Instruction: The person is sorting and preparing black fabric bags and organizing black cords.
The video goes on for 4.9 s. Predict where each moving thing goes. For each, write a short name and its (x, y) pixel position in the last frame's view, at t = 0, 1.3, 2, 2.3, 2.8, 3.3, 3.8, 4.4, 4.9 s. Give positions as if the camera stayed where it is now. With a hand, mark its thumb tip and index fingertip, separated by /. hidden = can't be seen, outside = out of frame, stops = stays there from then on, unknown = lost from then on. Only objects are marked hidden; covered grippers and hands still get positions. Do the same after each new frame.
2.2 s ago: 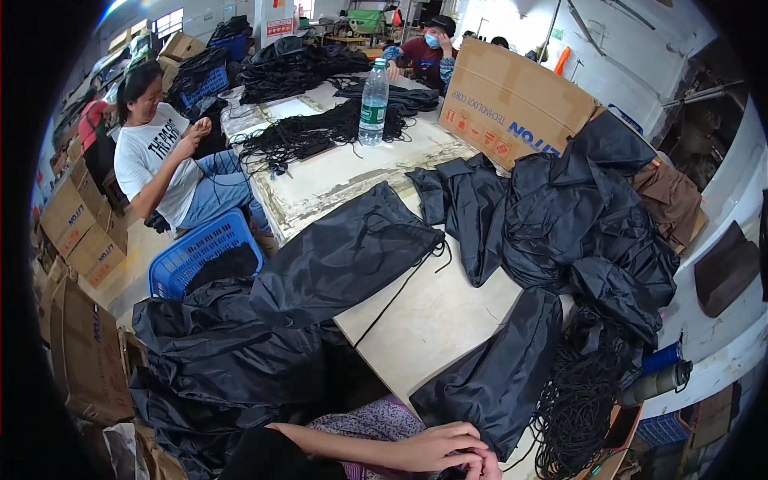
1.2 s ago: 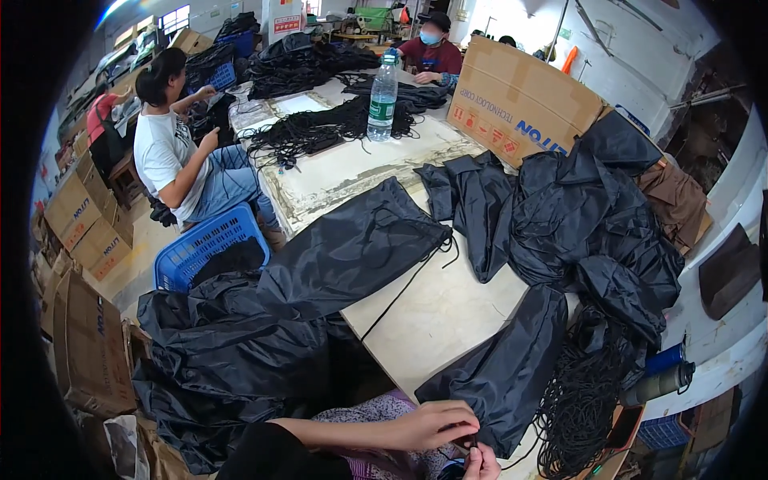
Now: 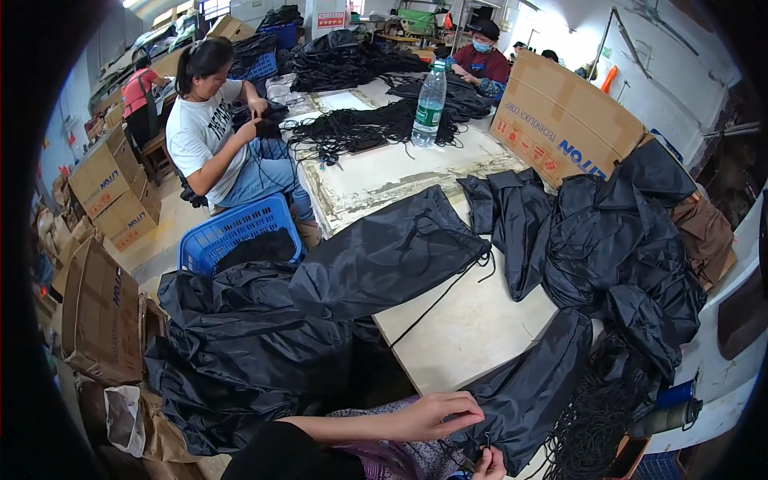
left hand: (474, 422)/(481, 415) (472, 431)/(477, 425) (480, 443)/(484, 438) (477, 442)/(482, 437) stops

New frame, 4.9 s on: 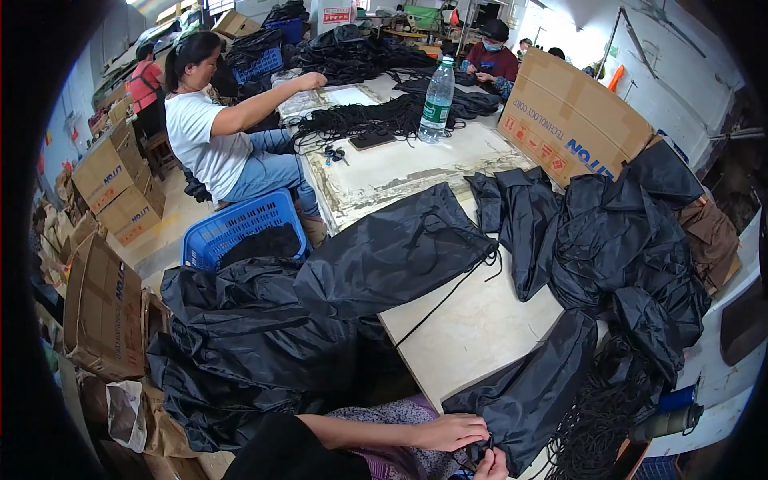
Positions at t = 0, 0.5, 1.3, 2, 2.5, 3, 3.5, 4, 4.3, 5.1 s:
black fabric drawstring bag: (534, 391) (534, 391) (533, 392) (534, 391) (534, 389) (528, 388) (531, 381) (531, 380) (525, 371) (520, 368)
left hand: (478, 440)/(484, 436) (479, 441)/(484, 437) (478, 441)/(484, 437) (476, 449)/(484, 440) (472, 450)/(485, 443) (466, 436)/(479, 426) (472, 390)/(479, 387) (438, 364)/(462, 335) (466, 376)/(501, 364) (475, 424)/(495, 419)
right hand: (490, 451)/(489, 449) (490, 451)/(489, 449) (491, 452)/(489, 449) (493, 453)/(486, 454) (498, 451)/(490, 452) (495, 460)/(488, 460) (498, 459)/(498, 455) (531, 452)/(525, 452) (495, 446)/(488, 448) (488, 451)/(484, 450)

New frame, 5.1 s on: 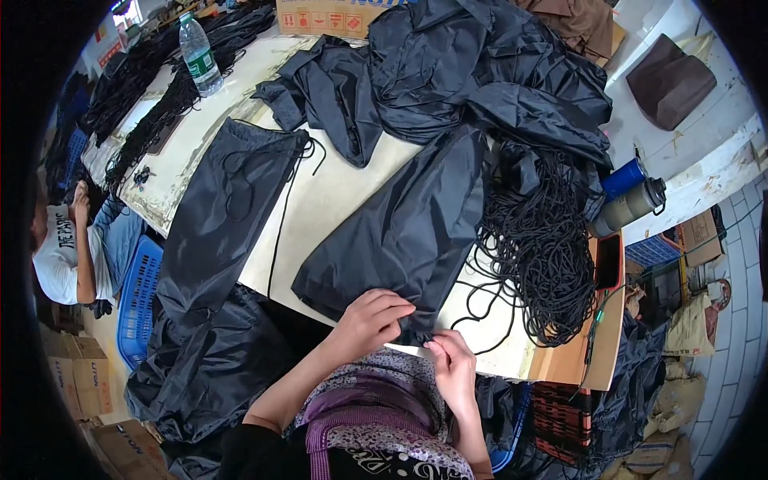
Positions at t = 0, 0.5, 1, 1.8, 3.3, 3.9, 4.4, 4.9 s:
black fabric drawstring bag: (402, 238) (401, 249) (395, 253) (396, 260) (390, 257) (389, 260) (373, 241) (383, 246)
left hand: (397, 323)/(412, 307) (393, 325)/(403, 311) (398, 325)/(403, 318) (412, 322)/(413, 316) (402, 328)/(404, 323) (401, 328)/(403, 322) (388, 330)/(388, 320) (378, 343)/(378, 334)
right hand: (435, 341)/(432, 342) (430, 334)/(428, 333) (430, 337)/(426, 336) (438, 340)/(439, 333) (440, 343)/(441, 338) (441, 351)/(434, 343) (454, 356)/(443, 344) (418, 349)/(411, 337)

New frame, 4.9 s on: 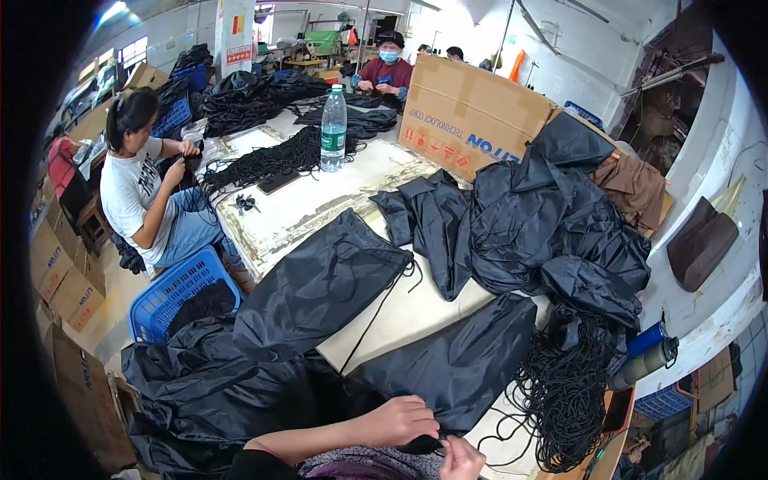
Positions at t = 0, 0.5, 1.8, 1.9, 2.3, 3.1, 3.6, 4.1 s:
black fabric drawstring bag: (456, 366) (465, 364) (470, 367) (471, 367) (468, 372) (473, 372) (468, 373) (464, 374)
left hand: (428, 434)/(432, 427) (448, 429)/(449, 418) (439, 427)/(433, 420) (437, 422)/(430, 416) (442, 417)/(439, 432) outside outside outside
right hand: (452, 447)/(450, 437) (467, 457)/(466, 449) (468, 450)/(467, 445) (468, 453)/(466, 448) (453, 459)/(451, 450) (459, 451)/(461, 446) (455, 453)/(457, 448) (453, 455)/(452, 449)

